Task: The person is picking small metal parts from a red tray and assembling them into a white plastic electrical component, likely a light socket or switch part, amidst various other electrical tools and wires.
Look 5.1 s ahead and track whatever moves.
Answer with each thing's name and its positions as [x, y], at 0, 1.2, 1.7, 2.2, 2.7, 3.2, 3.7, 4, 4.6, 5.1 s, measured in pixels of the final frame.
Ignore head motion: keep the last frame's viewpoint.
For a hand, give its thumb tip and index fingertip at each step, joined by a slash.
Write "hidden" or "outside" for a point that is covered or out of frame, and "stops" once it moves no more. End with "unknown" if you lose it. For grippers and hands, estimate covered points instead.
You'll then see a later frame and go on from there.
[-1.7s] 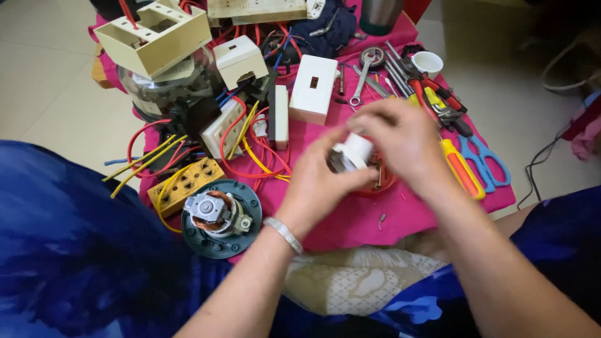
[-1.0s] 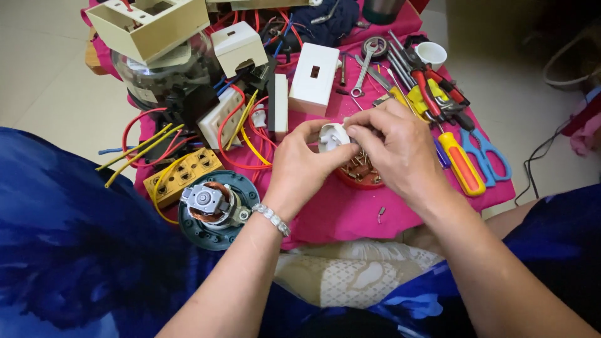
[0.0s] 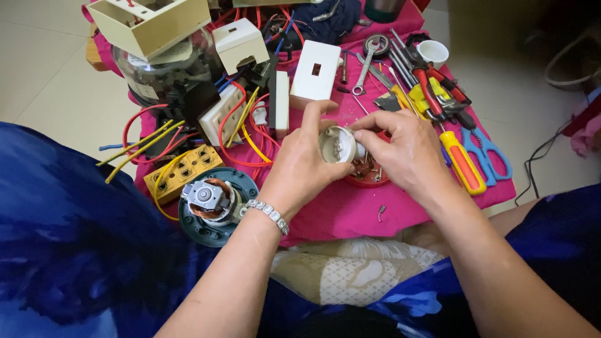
white plastic bulb holder: [339, 146] [335, 120] [337, 123] [340, 123] [339, 112] [333, 113] [352, 122] [338, 114] [344, 117] [345, 123]
small folded grey sandpaper piece: hidden [344, 119] [350, 119] [359, 122] [356, 122] [348, 125] [375, 119] [361, 114] [366, 116] [368, 116]
left hand: [350, 173]/[334, 110] [335, 118]/[326, 111] [359, 134]/[332, 106] [356, 126]/[332, 108] [356, 141]/[327, 90] [351, 141]/[327, 94] [366, 153]/[350, 99] [355, 144]/[334, 93] [354, 147]/[340, 95] [353, 149]/[349, 93]
right hand: [361, 138]/[355, 131] [348, 126]/[350, 116] [357, 122]/[353, 114] [365, 123]/[361, 114] [357, 116]/[358, 107] [353, 123]/[354, 116] [374, 108]/[374, 101] [361, 123]/[360, 104] [367, 120]/[364, 107] [367, 122]/[360, 106]

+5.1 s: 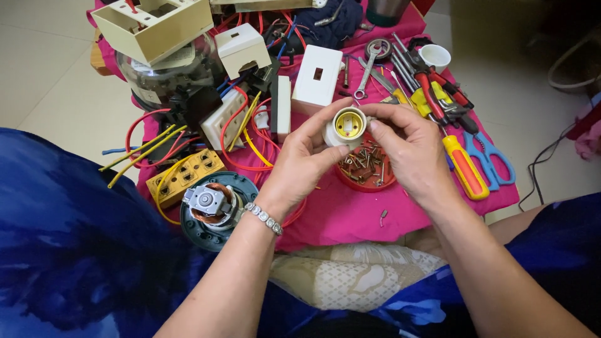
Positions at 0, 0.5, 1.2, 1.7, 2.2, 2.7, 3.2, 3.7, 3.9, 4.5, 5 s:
white plastic bulb holder: [346, 128] [346, 129] [340, 132] [343, 138] [338, 132] [341, 137] [331, 132] [319, 128] [335, 135] [325, 134] [314, 129]
small folded grey sandpaper piece: [369, 121] [368, 120] [358, 123] [357, 122] [351, 125] [359, 126] [348, 127] [337, 137] [350, 122] [342, 129] [327, 146]
left hand: [354, 153]/[350, 98] [354, 153]/[351, 99] [350, 138]/[339, 112] [347, 133]/[337, 115] [335, 130]/[330, 113] [339, 136]/[332, 114] [333, 129]/[322, 110] [320, 124]/[309, 112] [333, 129]/[322, 114] [326, 125]/[310, 116] [322, 123]/[300, 115]
right hand: [368, 127]/[360, 110] [366, 127]/[358, 113] [358, 130]/[356, 119] [355, 131]/[352, 117] [357, 131]/[353, 121] [359, 132]/[358, 122] [351, 136]/[349, 128] [342, 141]/[342, 134] [353, 128]/[351, 123] [344, 136]/[345, 129] [334, 150]/[333, 143]

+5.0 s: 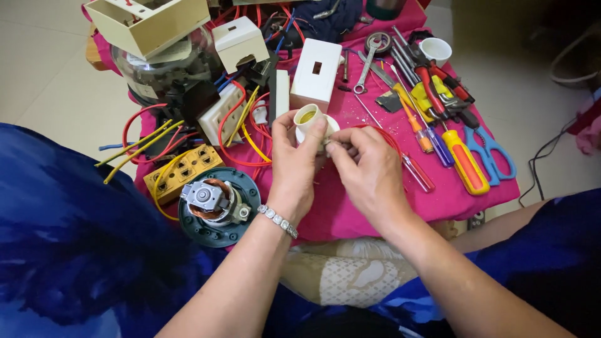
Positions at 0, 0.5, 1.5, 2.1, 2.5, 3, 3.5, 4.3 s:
white plastic bulb holder: [314, 126] [313, 129] [329, 128] [346, 133] [346, 137] [350, 141] [336, 133] [333, 134]
small folded grey sandpaper piece: [327, 143] [332, 140] [349, 121] [368, 112] [355, 117] hidden hidden hidden
left hand: [321, 119]/[299, 112] [321, 124]/[301, 112] [344, 137]/[315, 107] [353, 143]/[341, 119] [358, 156]/[341, 115] [363, 160]/[336, 123] [355, 156]/[328, 119] [355, 149]/[326, 113]
right hand: [334, 147]/[333, 140] [335, 149]/[335, 140] [351, 128]/[350, 124] [371, 116]/[372, 112] [363, 120]/[359, 111] [362, 131]/[357, 122] [357, 135]/[352, 128] [355, 132]/[353, 125]

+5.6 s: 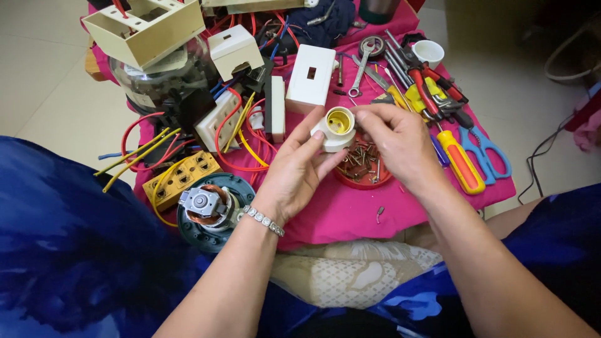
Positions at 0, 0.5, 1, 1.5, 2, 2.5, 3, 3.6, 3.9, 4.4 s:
white plastic bulb holder: [335, 129] [341, 132] [323, 125] [319, 123] [333, 127] [329, 135] [340, 139] [323, 121] [321, 125] [320, 125]
small folded grey sandpaper piece: hidden hidden [331, 143] [335, 129] [349, 114] [332, 123] hidden hidden hidden [328, 134]
left hand: [323, 131]/[320, 107] [328, 132]/[326, 116] [323, 128]/[301, 116] [323, 125]/[302, 112] [354, 146]/[322, 96] [351, 154]/[325, 102] [352, 161]/[335, 104] [322, 122]/[306, 105] [314, 122]/[302, 111] [292, 117]/[306, 117]
right hand: [357, 118]/[351, 109] [357, 123]/[355, 116] [335, 140]/[336, 134] [340, 135]/[340, 128] [350, 122]/[350, 115] [338, 128]/[340, 123] [352, 124]/[353, 120] [331, 132]/[324, 123] [330, 132]/[324, 127] [337, 134]/[333, 131]

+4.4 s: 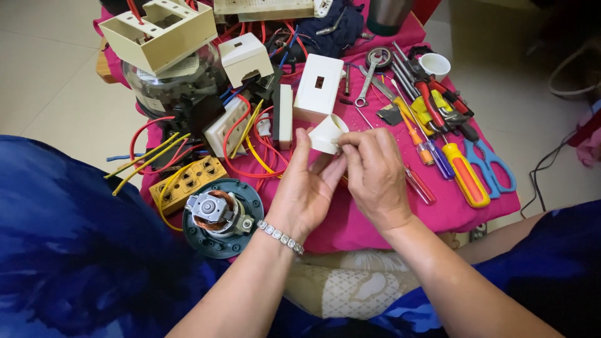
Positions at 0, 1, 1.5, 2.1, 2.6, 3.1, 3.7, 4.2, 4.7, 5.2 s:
white plastic bulb holder: [328, 134] [332, 141] [324, 135] [342, 148] [335, 144] [325, 140] [349, 151] [351, 153] [346, 156] [339, 155]
small folded grey sandpaper piece: [336, 144] [345, 130] [337, 130] [344, 131] [338, 131] [338, 145] [345, 129] [344, 127] [344, 131] [341, 136]
left hand: [301, 126]/[313, 126] [344, 142]/[317, 118] [337, 135]/[314, 114] [348, 143]/[328, 119] [326, 126]/[315, 121] [335, 137]/[314, 117] [359, 164]/[338, 123] [363, 160]/[340, 131] [361, 174]/[336, 130] [355, 171]/[328, 131]
right hand: [345, 144]/[341, 142] [349, 130]/[350, 127] [344, 137]/[341, 129] [353, 132]/[349, 128] [347, 132]/[342, 122] [346, 147]/[336, 133] [358, 131]/[352, 130] [350, 130]/[349, 119] [351, 134]/[349, 128] [353, 141]/[350, 136]

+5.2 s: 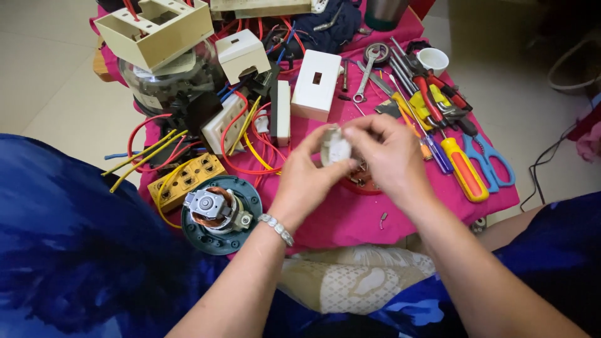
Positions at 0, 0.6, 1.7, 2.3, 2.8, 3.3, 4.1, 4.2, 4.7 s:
white plastic bulb holder: [337, 149] [343, 153] [335, 142] [341, 143] [345, 148] [336, 145] [344, 145] [351, 150] [338, 149]
small folded grey sandpaper piece: [339, 131] [343, 131] [343, 133] [349, 124] [351, 125] [343, 134] [350, 123] [355, 121] [347, 133]
left hand: [353, 165]/[326, 126] [357, 172]/[336, 126] [356, 155]/[327, 130] [360, 161]/[338, 112] [364, 165]/[337, 128] [359, 162]/[332, 127] [366, 165]/[342, 121] [369, 169]/[345, 122] [364, 170]/[335, 119]
right hand: [351, 135]/[347, 130] [352, 129]/[350, 124] [347, 137]/[346, 127] [352, 129]/[353, 118] [354, 132]/[351, 127] [352, 135]/[348, 133] [353, 128]/[353, 124] [355, 125]/[354, 121] [353, 134]/[350, 130]

